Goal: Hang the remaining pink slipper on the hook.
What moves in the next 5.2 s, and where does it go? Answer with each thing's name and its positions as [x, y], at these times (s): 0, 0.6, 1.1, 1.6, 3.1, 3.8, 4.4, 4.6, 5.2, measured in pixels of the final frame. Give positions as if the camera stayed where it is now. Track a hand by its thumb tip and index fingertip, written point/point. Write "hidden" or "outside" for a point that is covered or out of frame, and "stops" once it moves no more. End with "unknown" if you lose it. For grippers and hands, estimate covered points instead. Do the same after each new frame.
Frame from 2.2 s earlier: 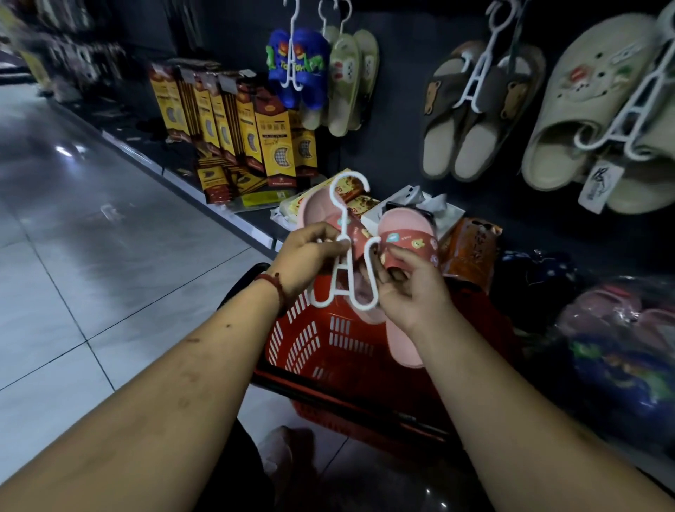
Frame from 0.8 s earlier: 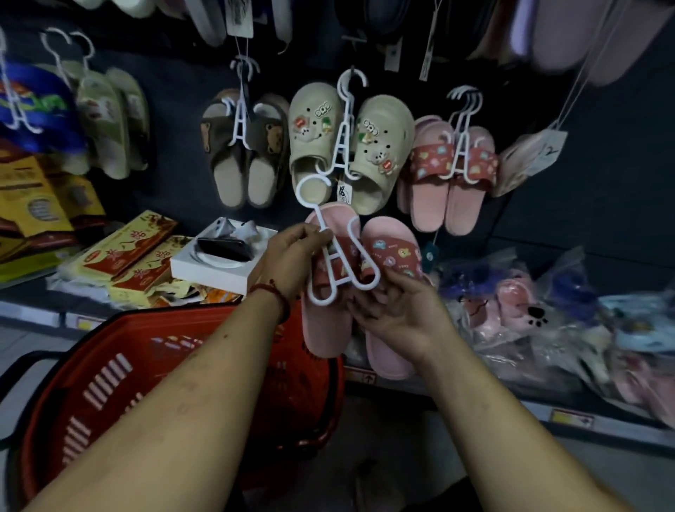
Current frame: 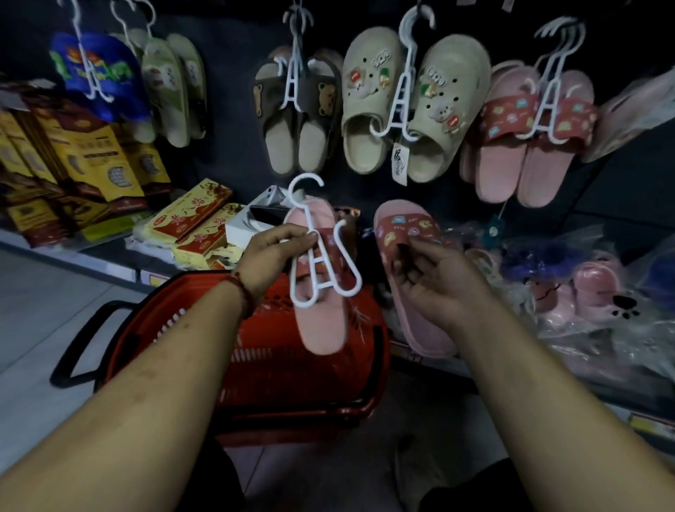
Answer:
pink slipper with cartoon strap: [317, 274] [270, 290] [288, 291] [290, 292] [296, 288] [267, 261] [283, 257] [281, 250] [299, 247]
pink slipper with cartoon strap: [413, 274] [371, 303] [369, 318] stops
white plastic slipper hanger: [317, 245] [271, 258] [291, 258] [294, 259] [308, 234] [307, 258] [304, 213] [299, 211] [312, 202]
left hand: [316, 238]/[316, 243] [268, 250]/[270, 258] [289, 252]/[291, 259] [293, 254]/[294, 260] [292, 234]/[304, 253] [233, 219]/[239, 233] [295, 223]/[276, 226] [282, 210]/[265, 206] [310, 206]/[304, 196]
right hand: [404, 242]/[399, 241] [359, 273]/[356, 273] [358, 289]/[353, 292] [356, 299]/[351, 302] [311, 248]/[335, 241] [333, 264]/[336, 278] [332, 238]/[324, 242] [328, 236]/[318, 231] [340, 236]/[334, 241]

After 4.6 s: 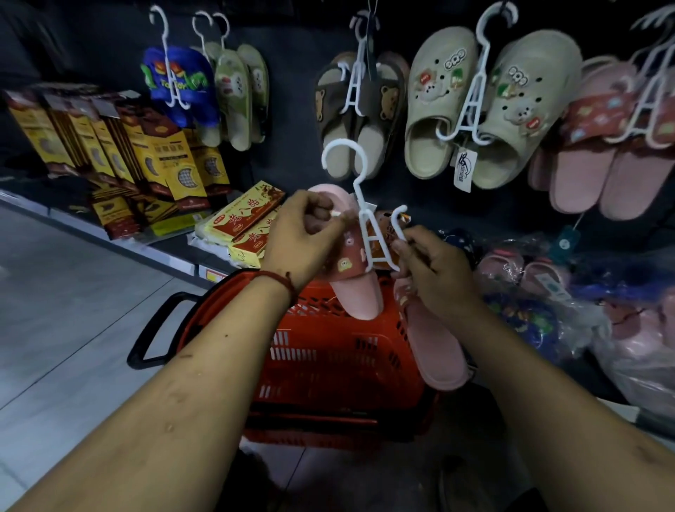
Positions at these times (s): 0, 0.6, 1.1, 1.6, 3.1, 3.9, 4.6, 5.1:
pink slipper with cartoon strap: [346, 253] [364, 251] [368, 257] [335, 267] [313, 273] [361, 281] [557, 191] [608, 168]
pink slipper with cartoon strap: [429, 329] [429, 329] [429, 329] [429, 331] [376, 248] [424, 282] [660, 186] outside
white plastic slipper hanger: [367, 214] [380, 206] [376, 217] [352, 223] [320, 220] [395, 220] [623, 115] outside
left hand: [351, 213]/[332, 208] [380, 210]/[374, 199] [375, 217]/[378, 214] [351, 221]/[355, 219] [315, 213]/[323, 214] [398, 215]/[401, 214] [642, 101]/[634, 107] outside
right hand: [395, 241]/[385, 236] [407, 241]/[400, 247] [412, 262]/[408, 253] [433, 345]/[440, 335] [403, 282]/[401, 262] [418, 242]/[418, 242] outside outside

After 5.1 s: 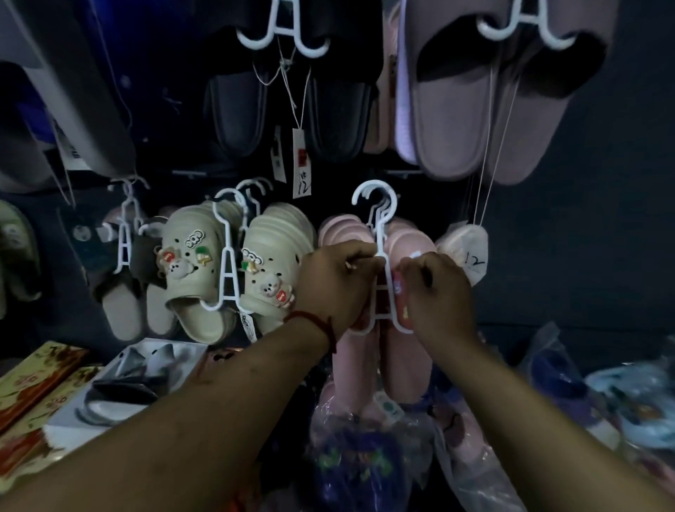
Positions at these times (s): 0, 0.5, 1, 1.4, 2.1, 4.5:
pink slipper with cartoon strap: [354, 333] [367, 338] [347, 316] [356, 312] [352, 318] [352, 318]
pink slipper with cartoon strap: [409, 317] [419, 330] [404, 308] [417, 307] [415, 320] [415, 320]
white plastic slipper hanger: [380, 261] [394, 264] [384, 258] [393, 265] stops
left hand: [376, 258]/[380, 255] [390, 259]/[386, 270] [378, 257]/[373, 252] [328, 242]/[324, 234] [347, 228]/[341, 219] [361, 200]/[359, 196]
right hand: [411, 259]/[408, 283] [419, 263]/[413, 285] [396, 254]/[408, 275] [412, 254]/[423, 245] [376, 232]/[375, 229] unknown

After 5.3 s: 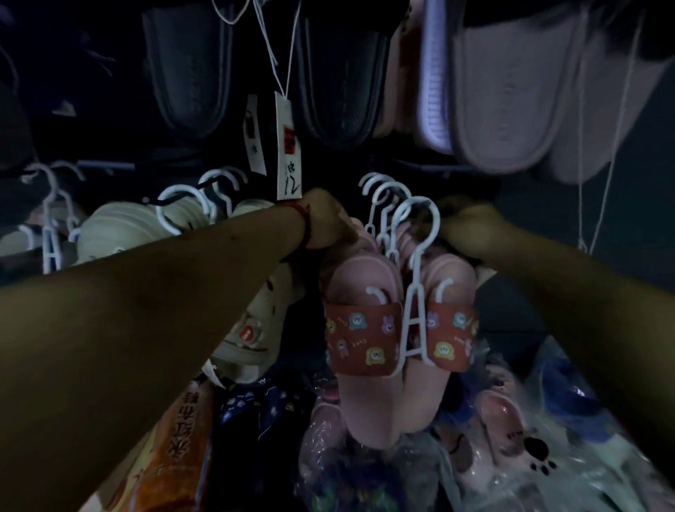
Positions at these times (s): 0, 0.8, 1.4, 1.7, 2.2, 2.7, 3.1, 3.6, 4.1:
pink slipper with cartoon strap: [364, 346] [364, 346] [364, 346] [364, 346] [358, 351] [359, 353] [357, 360] stops
pink slipper with cartoon strap: [438, 343] [438, 343] [438, 343] [438, 343] [438, 343] [432, 358] [421, 419] [418, 327] hidden
white plastic slipper hanger: [415, 287] [415, 287] [416, 298] [415, 299] [415, 297] [415, 297] [398, 283] [394, 252] [394, 252]
pair of beige clogs on hanger: [190, 264] [190, 264] [190, 264] [190, 264] [190, 264] [190, 264] [190, 264] [185, 300] [221, 295]
left hand: [354, 234]/[350, 235] [347, 242]/[351, 237] [404, 218]/[408, 206] [400, 218]/[407, 207] [380, 284]/[379, 251] [341, 279]/[339, 251] [195, 327]/[185, 294] [66, 200]/[84, 207] [133, 180]/[137, 209]
right hand: [412, 228]/[410, 220] [438, 258]/[429, 247] [435, 214]/[427, 197] [436, 217]/[427, 200] [429, 216]/[423, 205] [420, 231]/[420, 200] [363, 292]/[392, 250] [242, 225]/[258, 219] [236, 221]/[274, 197]

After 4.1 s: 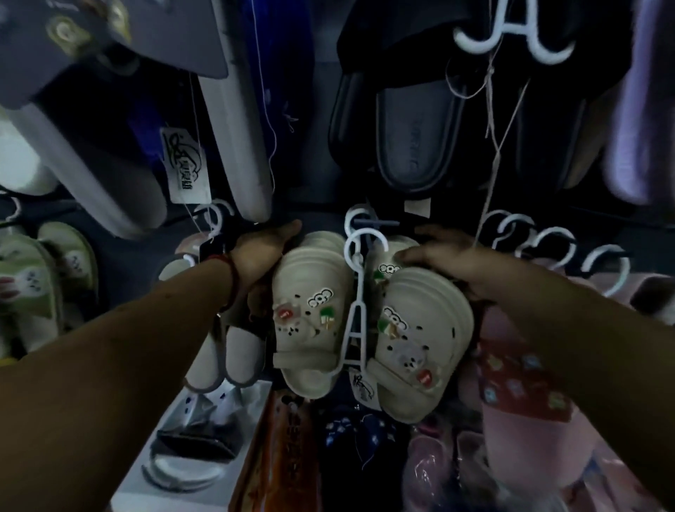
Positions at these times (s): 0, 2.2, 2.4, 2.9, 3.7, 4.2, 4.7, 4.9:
left hand: [303, 220]/[300, 245] [352, 230]/[354, 224] [352, 232]/[352, 225] [331, 254]/[331, 243] [349, 260]/[349, 263] [354, 265]/[349, 269] [352, 261]/[349, 272] [352, 256]/[347, 269]
right hand: [391, 258]/[408, 233] [386, 224]/[389, 218] [375, 231]/[384, 222] [404, 234]/[402, 224] [385, 251]/[384, 250] [386, 252]/[384, 251] [387, 246]/[381, 250] [386, 244]/[379, 256]

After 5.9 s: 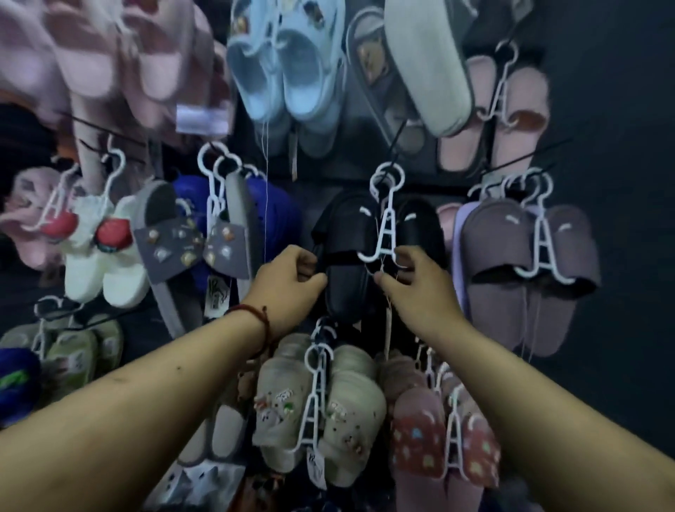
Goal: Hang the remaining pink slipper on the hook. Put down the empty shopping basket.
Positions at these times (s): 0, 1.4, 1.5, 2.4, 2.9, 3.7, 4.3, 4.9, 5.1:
pair of black slippers on hanger: [382, 259] [380, 265] [380, 264] [386, 257] [386, 256] [389, 368] hidden hidden hidden
left hand: [326, 273]/[316, 259] [361, 220]/[347, 225] [364, 224]/[349, 227] [385, 258]/[362, 213] [386, 261]/[352, 209] outside outside unknown
right hand: [376, 271]/[390, 251] [403, 223]/[425, 224] [403, 223]/[426, 223] [391, 239]/[413, 212] [388, 242]/[419, 208] outside/[349, 477] outside outside outside

